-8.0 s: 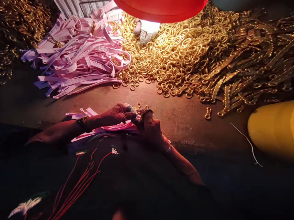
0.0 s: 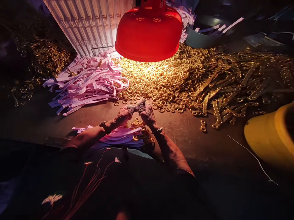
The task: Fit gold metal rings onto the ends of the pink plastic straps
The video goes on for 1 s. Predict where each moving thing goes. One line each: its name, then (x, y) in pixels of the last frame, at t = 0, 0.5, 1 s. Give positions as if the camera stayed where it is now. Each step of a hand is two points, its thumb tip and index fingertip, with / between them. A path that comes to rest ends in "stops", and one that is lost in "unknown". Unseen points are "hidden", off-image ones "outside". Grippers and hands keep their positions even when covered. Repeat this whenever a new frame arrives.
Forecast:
pink plastic strap: (122, 124) (119, 119) (127, 139)
gold metal ring: (140, 106) (141, 107) (139, 129)
left hand: (139, 108)/(134, 111) (140, 107)/(134, 110) (139, 133)/(133, 135)
right hand: (138, 103)/(136, 107) (135, 113)/(139, 113) (133, 133)/(138, 132)

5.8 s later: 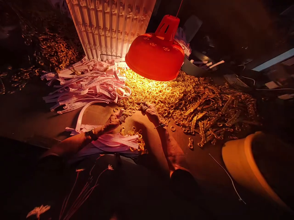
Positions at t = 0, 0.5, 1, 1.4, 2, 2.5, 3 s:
gold metal ring: (142, 106) (134, 119) (132, 116) (132, 113) (132, 116) (132, 116) (133, 121)
left hand: (129, 118)/(126, 119) (131, 120)/(133, 117) (134, 119)/(129, 120) (129, 114)/(127, 116) (131, 114)/(128, 117) (134, 118)/(128, 119) (134, 120)/(127, 124)
right hand: (142, 110)/(140, 111) (133, 121)/(132, 120) (130, 115)/(132, 118) (133, 112)/(133, 113) (132, 113)/(132, 115) (130, 114)/(132, 118) (128, 127)/(132, 126)

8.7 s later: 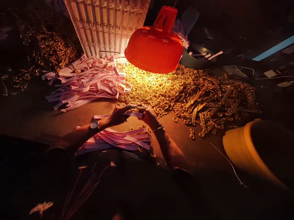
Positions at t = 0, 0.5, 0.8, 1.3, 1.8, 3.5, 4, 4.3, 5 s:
pink plastic strap: (129, 114) (129, 113) (129, 115) (127, 107) (126, 104) (122, 126) (117, 124) (126, 137) (130, 135)
gold metal ring: hidden hidden hidden (134, 109) (134, 108) (137, 108) (140, 112) (139, 131) hidden
left hand: (129, 114)/(135, 108) (130, 115)/(133, 112) (132, 116)/(133, 111) (136, 110)/(131, 112) (133, 109)/(129, 111) (139, 109)/(134, 110) (141, 111)/(134, 114) (137, 132)/(134, 134) (140, 129)/(134, 131)
right hand: (139, 109)/(138, 109) (133, 109)/(134, 110) (134, 112)/(135, 113) (133, 109)/(133, 111) (133, 108)/(135, 109) (138, 104)/(138, 106) (135, 117)/(137, 115) (133, 134)/(137, 132) (132, 132)/(135, 132)

